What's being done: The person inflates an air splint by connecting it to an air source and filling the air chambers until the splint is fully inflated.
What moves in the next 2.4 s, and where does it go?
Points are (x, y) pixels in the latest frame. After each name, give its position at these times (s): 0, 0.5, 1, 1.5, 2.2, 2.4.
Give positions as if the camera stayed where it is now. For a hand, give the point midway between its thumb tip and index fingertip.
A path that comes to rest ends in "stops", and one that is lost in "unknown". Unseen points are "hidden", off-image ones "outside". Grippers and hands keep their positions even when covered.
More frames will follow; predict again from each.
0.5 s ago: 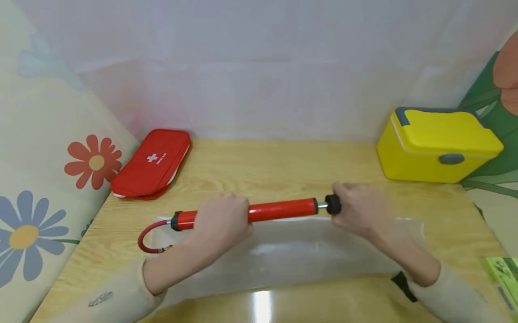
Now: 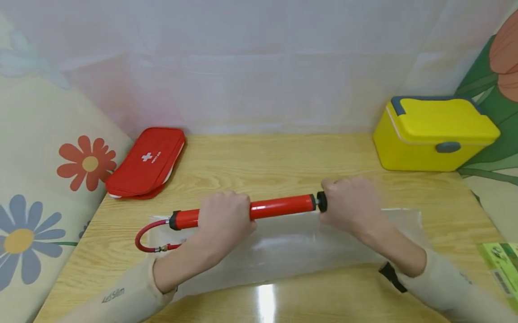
red hand air pump: (257, 210) (231, 203) (257, 215) (238, 210) (247, 208) (245, 208)
left hand: (230, 215) (202, 211) (230, 221) (212, 216) (219, 215) (216, 214)
right hand: (314, 203) (346, 189) (306, 210) (339, 198) (328, 195) (341, 191)

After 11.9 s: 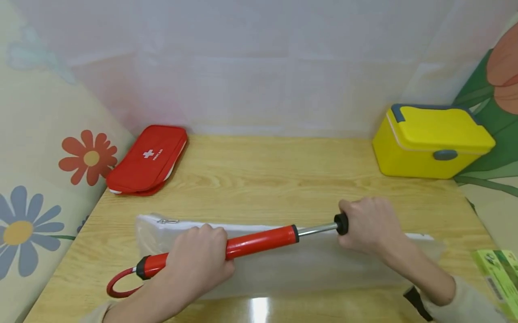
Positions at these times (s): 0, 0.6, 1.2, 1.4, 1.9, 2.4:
red hand air pump: (236, 247) (240, 251) (248, 182) (249, 176) (261, 186) (247, 184)
translucent zippered air splint: (285, 260) (287, 267) (280, 187) stops
left hand: (206, 255) (221, 262) (228, 191) (227, 179) (233, 188) (219, 187)
right hand: (329, 225) (312, 249) (305, 182) (309, 172) (306, 186) unknown

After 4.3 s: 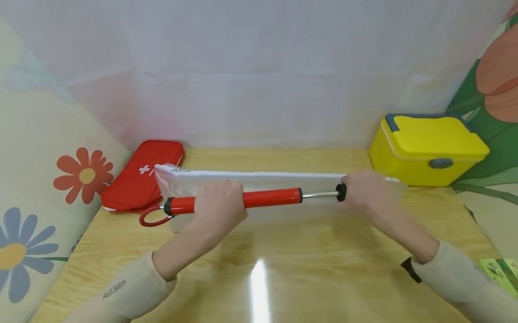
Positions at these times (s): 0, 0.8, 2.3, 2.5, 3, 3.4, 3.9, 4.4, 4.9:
red hand air pump: (248, 199) (239, 202) (249, 218) (241, 216) (260, 220) (247, 215) (262, 229) (257, 222) (266, 230)
left hand: (220, 205) (213, 207) (217, 223) (213, 220) (236, 223) (217, 223) (236, 234) (231, 229) (243, 234)

